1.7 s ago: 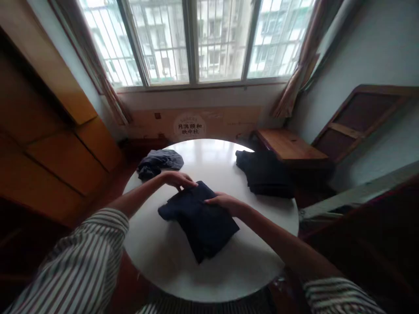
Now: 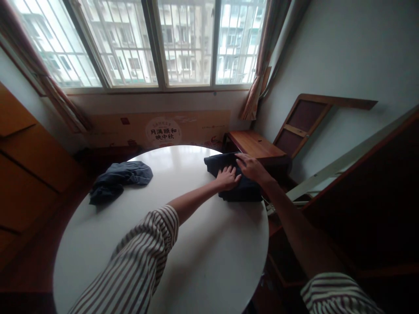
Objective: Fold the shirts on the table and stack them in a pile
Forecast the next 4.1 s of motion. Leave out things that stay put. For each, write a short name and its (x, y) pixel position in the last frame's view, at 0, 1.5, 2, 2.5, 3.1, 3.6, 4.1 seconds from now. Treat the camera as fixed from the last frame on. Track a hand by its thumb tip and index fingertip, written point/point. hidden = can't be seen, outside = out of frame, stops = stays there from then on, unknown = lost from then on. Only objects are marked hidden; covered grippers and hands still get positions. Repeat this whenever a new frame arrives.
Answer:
gray polo shirt with white trim: (120, 180) (149, 193) (167, 207) (187, 223) (199, 246) (199, 248) (180, 220)
left hand: (241, 175)/(236, 167) (160, 210)/(164, 207) (128, 186)/(134, 187) (152, 225)/(154, 250) (167, 218)/(168, 201) (174, 220)/(157, 199) (113, 190)/(93, 169)
right hand: (237, 162)/(235, 156) (189, 207)/(185, 191) unknown

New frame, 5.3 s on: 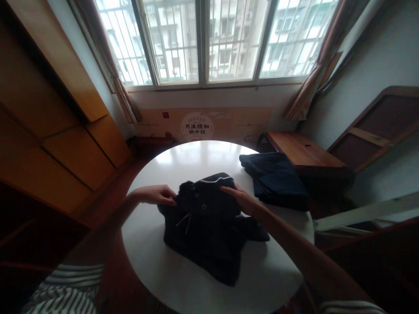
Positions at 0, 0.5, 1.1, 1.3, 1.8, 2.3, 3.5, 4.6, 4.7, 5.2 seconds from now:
gray polo shirt with white trim: (207, 227) (210, 198) (213, 183) (213, 184) (206, 202) (204, 201) (203, 207) (208, 209) (208, 209) (209, 213)
left hand: (178, 202)/(176, 203) (175, 155)/(178, 152) (198, 222)/(203, 211) (189, 209)/(194, 209) (168, 227)/(177, 218) (163, 227)/(167, 225) (162, 164)/(164, 159) (198, 167)/(195, 161) unknown

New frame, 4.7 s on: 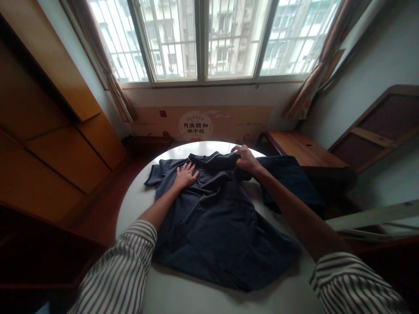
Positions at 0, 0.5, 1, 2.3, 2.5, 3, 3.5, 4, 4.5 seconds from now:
gray polo shirt with white trim: (211, 218) (212, 221) (214, 211) (206, 233) (206, 233) (206, 204) (207, 202) (204, 199) (206, 198)
right hand: (237, 159)/(231, 152) (226, 165)/(227, 162) (223, 182)/(223, 179) (262, 280)/(254, 272) (212, 206)/(211, 195) unknown

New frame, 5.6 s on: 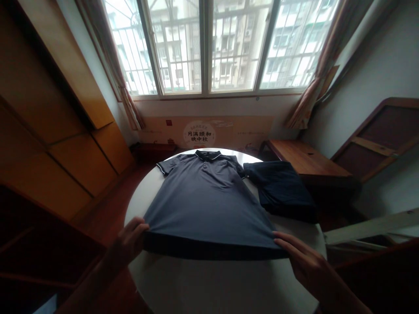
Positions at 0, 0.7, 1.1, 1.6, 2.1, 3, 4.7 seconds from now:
left hand: (143, 230)/(150, 231) (186, 176)/(189, 174) (202, 162)/(202, 159) (186, 158)/(185, 155) (160, 163)/(159, 164) (186, 161)/(187, 158) (186, 164)/(184, 160)
right hand: (293, 251)/(272, 242) (192, 214)/(188, 204) (179, 230)/(175, 211) (179, 229)/(175, 210) (180, 229)/(175, 210) (176, 235)/(171, 216) unknown

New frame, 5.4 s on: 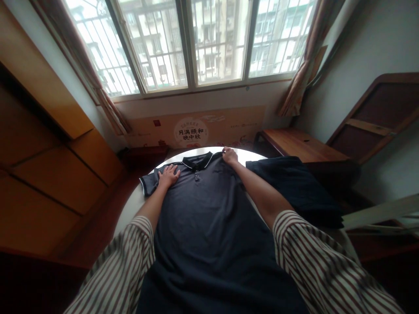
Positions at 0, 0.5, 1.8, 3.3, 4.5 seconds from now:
gray polo shirt with white trim: (206, 221) hidden (206, 226) (204, 239) (205, 240)

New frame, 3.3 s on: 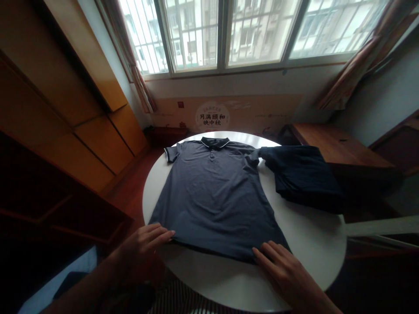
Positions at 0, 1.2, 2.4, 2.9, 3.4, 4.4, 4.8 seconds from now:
left hand: (162, 242)/(176, 235) (146, 240)/(161, 228) unknown
right hand: (263, 260)/(252, 252) (287, 261)/(273, 260) (303, 303)/(280, 269) (250, 165)/(250, 161) (243, 157)/(245, 155) (234, 140)/(237, 137) (243, 140)/(247, 139)

